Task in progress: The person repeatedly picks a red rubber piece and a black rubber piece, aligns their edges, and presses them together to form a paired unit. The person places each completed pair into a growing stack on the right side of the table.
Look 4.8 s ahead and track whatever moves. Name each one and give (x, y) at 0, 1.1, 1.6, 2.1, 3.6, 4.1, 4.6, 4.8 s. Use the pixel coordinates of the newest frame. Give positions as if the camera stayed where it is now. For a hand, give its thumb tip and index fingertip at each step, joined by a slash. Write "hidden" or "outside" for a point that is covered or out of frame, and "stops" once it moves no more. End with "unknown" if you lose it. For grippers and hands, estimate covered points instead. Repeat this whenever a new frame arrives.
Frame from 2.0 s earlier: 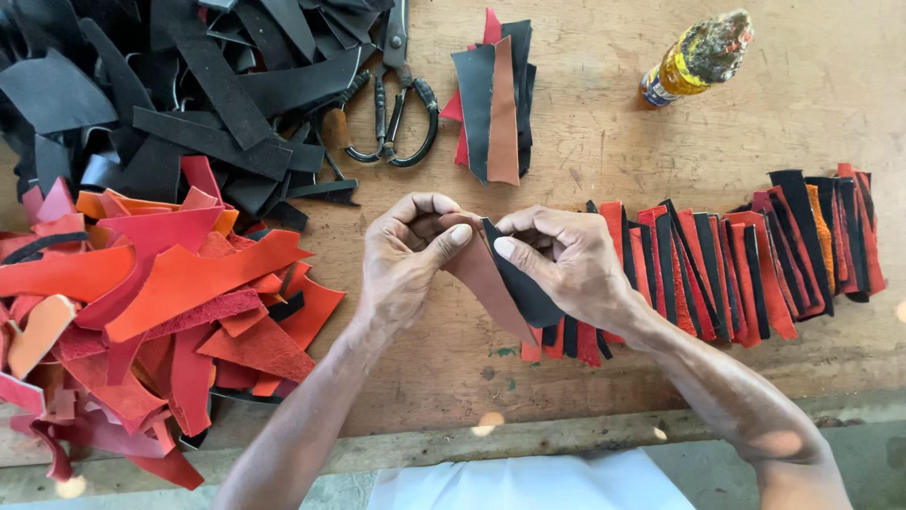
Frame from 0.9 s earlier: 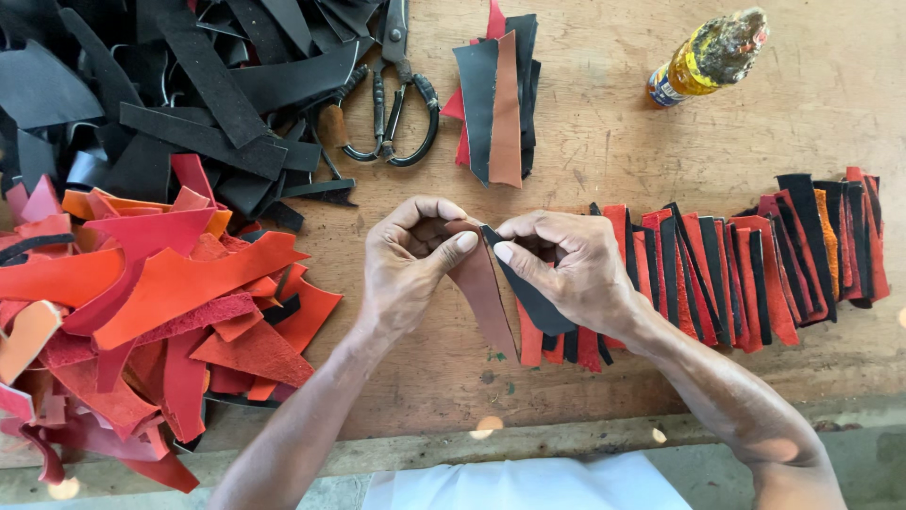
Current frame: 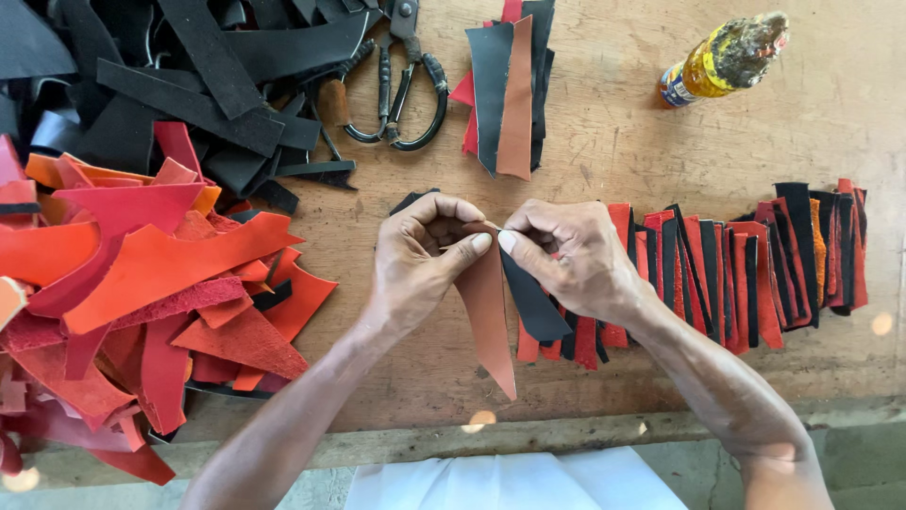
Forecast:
tan-brown rubber piece: (484, 300) (482, 291) (480, 270) (482, 269) (475, 234) (475, 230) (478, 220) (477, 222)
black tapered rubber piece: (531, 297) (532, 294) (521, 269) (531, 278) (524, 266) (515, 265) (519, 242) (522, 243)
right hand: (503, 235)/(511, 241) (506, 235)/(510, 247) (511, 230)/(503, 235) (515, 240)/(525, 256) (514, 232)/(513, 238) (510, 246)/(524, 259) (520, 247)/(505, 247) (521, 251)/(503, 257)

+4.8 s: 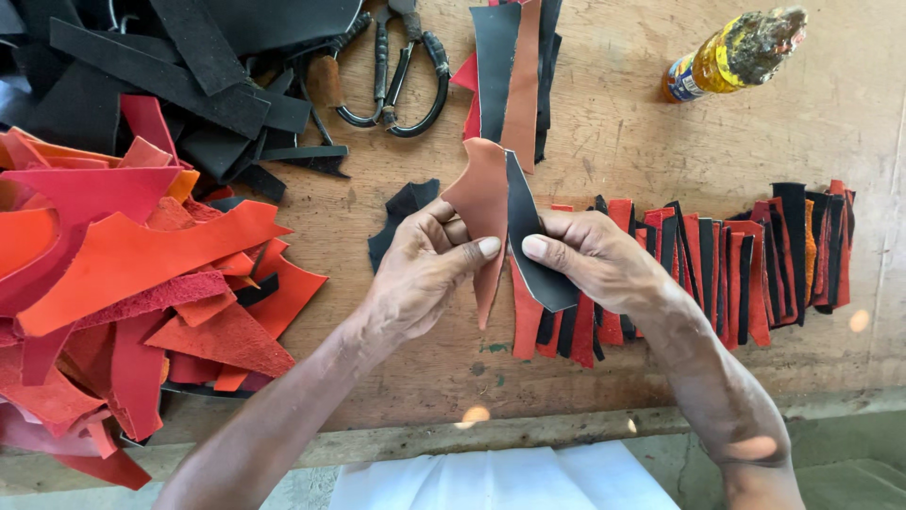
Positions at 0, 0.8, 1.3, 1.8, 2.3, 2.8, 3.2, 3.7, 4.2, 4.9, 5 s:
tan-brown rubber piece: (483, 210) (480, 207) (486, 216) (479, 191) (476, 191) (475, 185) (472, 178) (469, 177) (480, 161) (474, 164) (479, 152)
black tapered rubber piece: (528, 234) (524, 233) (525, 258) (523, 217) (519, 218) (519, 210) (518, 204) (515, 203) (523, 187) stops
left hand: (495, 243)/(498, 198) (496, 240)/(493, 199) (493, 234)/(503, 219) (495, 248)/(493, 214) (493, 242)/(495, 215) (497, 245)/(496, 220) (497, 251)/(506, 227) (496, 249)/(504, 230) (498, 252)/(501, 206) stops
right hand: (527, 243)/(505, 247) (517, 242)/(510, 244) (520, 233)/(533, 244) (528, 241)/(528, 258) (525, 245)/(520, 251) (522, 238)/(520, 242) (530, 248)/(524, 267) (522, 253)/(520, 263) (526, 245)/(513, 243) stops

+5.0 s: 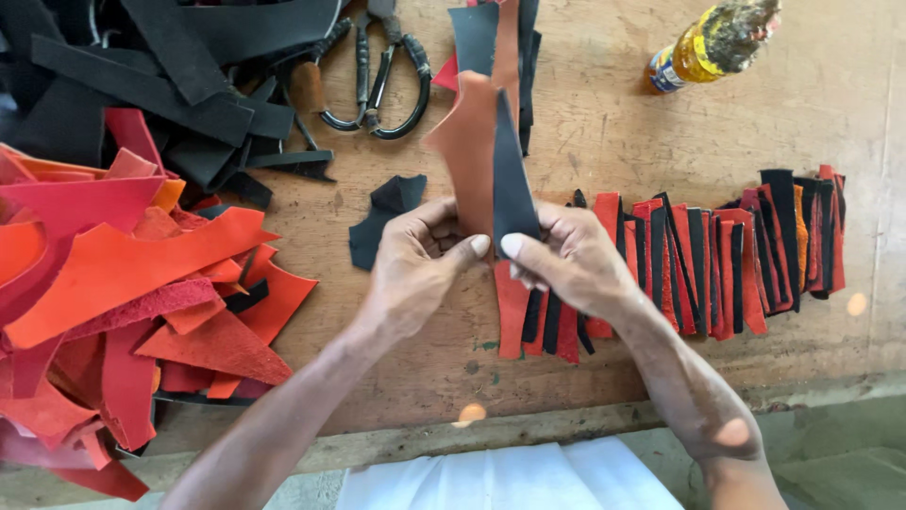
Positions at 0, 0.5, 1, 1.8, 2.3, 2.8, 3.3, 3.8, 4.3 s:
tan-brown rubber piece: (467, 149) (483, 150) (475, 180) (460, 185) (471, 184) (480, 143) (475, 114) (484, 120) (494, 140)
black tapered rubber piece: (511, 181) (525, 187) (516, 216) (504, 212) (510, 206) (528, 177) (522, 159) (526, 160) (533, 174)
left hand: (485, 243)/(489, 205) (490, 234)/(501, 223) (494, 227)/(494, 205) (464, 196)/(470, 182) (446, 188)/(467, 167) (496, 241)/(498, 205) (493, 237)/(493, 202) (486, 233)/(485, 194) (488, 229)/(487, 192)
right hand: (508, 243)/(497, 240) (521, 240)/(507, 249) (511, 255)/(509, 275) (532, 242)/(518, 228) (533, 240)/(526, 226) (537, 240)/(533, 222) (525, 231)/(522, 204) (512, 230)/(507, 209) (510, 233)/(507, 207)

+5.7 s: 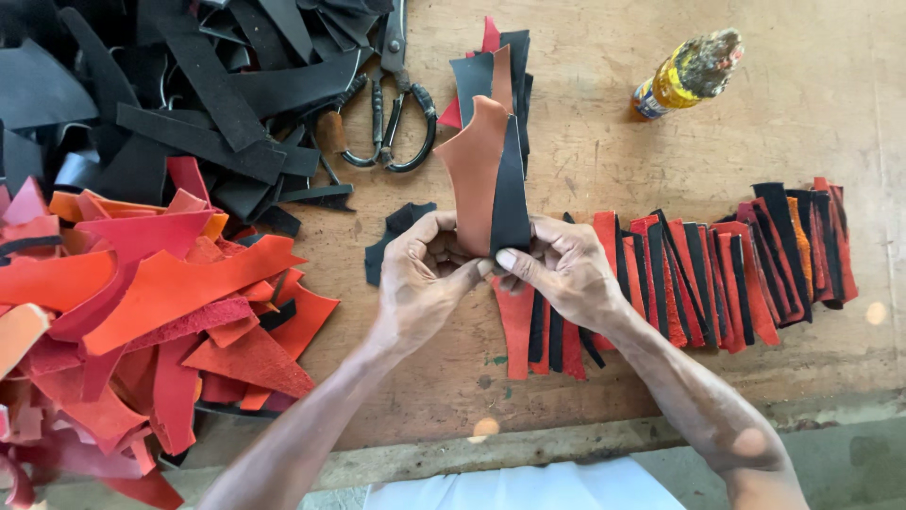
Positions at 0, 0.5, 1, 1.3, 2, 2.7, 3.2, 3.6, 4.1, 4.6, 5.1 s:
tan-brown rubber piece: (473, 164) (436, 201) (458, 202) (628, 10) (496, 51) (521, 52) stops
black tapered rubber piece: (510, 195) (481, 233) (497, 233) (646, 58) (515, 82) (521, 75) stops
red tapered rubber piece: (515, 312) (515, 312) (515, 312) (515, 312) (515, 312) (515, 312) (549, 300) (513, 300) (533, 286) (537, 258) (485, 236)
black curved rubber piece: (537, 322) (537, 322) (537, 322) (537, 322) (537, 322) (537, 322) (537, 322) (502, 318) (527, 302) (548, 267) (630, 327)
left hand: (493, 263)/(481, 228) (466, 235)/(446, 197) (484, 274)/(465, 220) (494, 258)/(468, 185) (496, 275)/(496, 235) (530, 314)/(516, 231) (523, 309)/(526, 276) (489, 332)/(504, 301) (494, 318)/(508, 311) (501, 280)/(492, 257) (469, 229)/(469, 211)
right hand: (505, 259)/(497, 242) (506, 262)/(498, 279) (506, 268)/(529, 279) (611, 133)/(600, 138) (490, 175)/(494, 123) (574, 254)/(566, 218) (561, 283)/(551, 238) (566, 284)/(556, 242) (532, 308)/(523, 271) (546, 336)/(536, 326) (613, 311)/(627, 261)

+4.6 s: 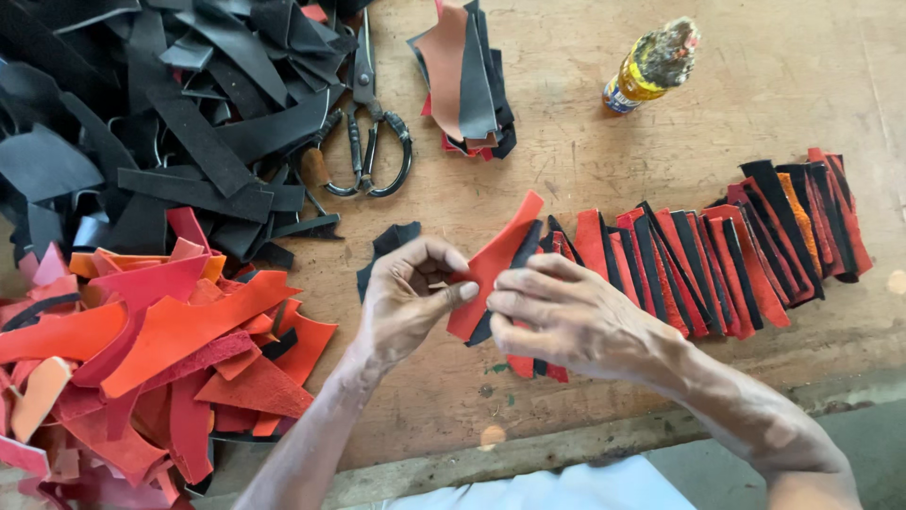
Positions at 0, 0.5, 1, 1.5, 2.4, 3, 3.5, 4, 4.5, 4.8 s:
red tapered rubber piece: (493, 264) (448, 248) (438, 276) (442, 247) (440, 260) (426, 217) (430, 213) (438, 213) (432, 206) (428, 207)
black curved rubber piece: (515, 269) (584, 320) (495, 253) (497, 248) (516, 245) (514, 212) (485, 211) (485, 210) (495, 202) (495, 202)
left hand: (477, 286)/(467, 265) (443, 241)/(442, 224) (440, 254)/(433, 228) (459, 281)/(445, 213) (434, 248)/(447, 234) (456, 271)/(449, 241) (461, 274)/(453, 240) (465, 280)/(456, 243) (462, 277)/(450, 244) (459, 273)/(447, 239)
right hand: (524, 335)/(509, 327) (569, 306)/(577, 257) (507, 242)/(499, 204) (512, 234)/(502, 199) (518, 225)/(518, 178) (517, 230)/(520, 198) (491, 270)/(496, 203) (491, 271)/(496, 204) (488, 262)/(506, 201) (488, 263)/(504, 203)

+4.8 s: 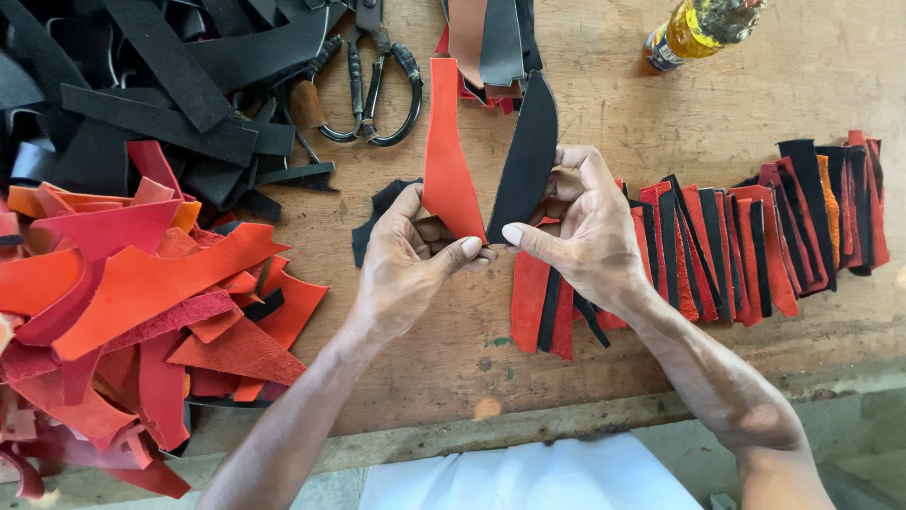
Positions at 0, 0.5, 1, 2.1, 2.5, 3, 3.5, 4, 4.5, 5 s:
red tapered rubber piece: (449, 159) (449, 155) (453, 168) (465, 177) (466, 191) (462, 189) (467, 203) (468, 207) (462, 207) (465, 213)
black curved rubber piece: (527, 159) (532, 160) (527, 164) (509, 181) (510, 195) (507, 194) (510, 201) (509, 211) (507, 207) (506, 220)
left hand: (475, 239)/(463, 197) (477, 238)/(467, 201) (478, 237)/(477, 202) (482, 252)/(478, 211) (481, 248)/(480, 206) (478, 244)/(476, 208) stops
right hand: (509, 229)/(535, 161) (501, 232)/(529, 174) (504, 238)/(514, 184) (504, 246)/(504, 207) (503, 248)/(502, 212) (503, 249)/(502, 222) (504, 249)/(491, 214) (504, 247)/(490, 228) (505, 243)/(491, 213) (509, 247)/(491, 237)

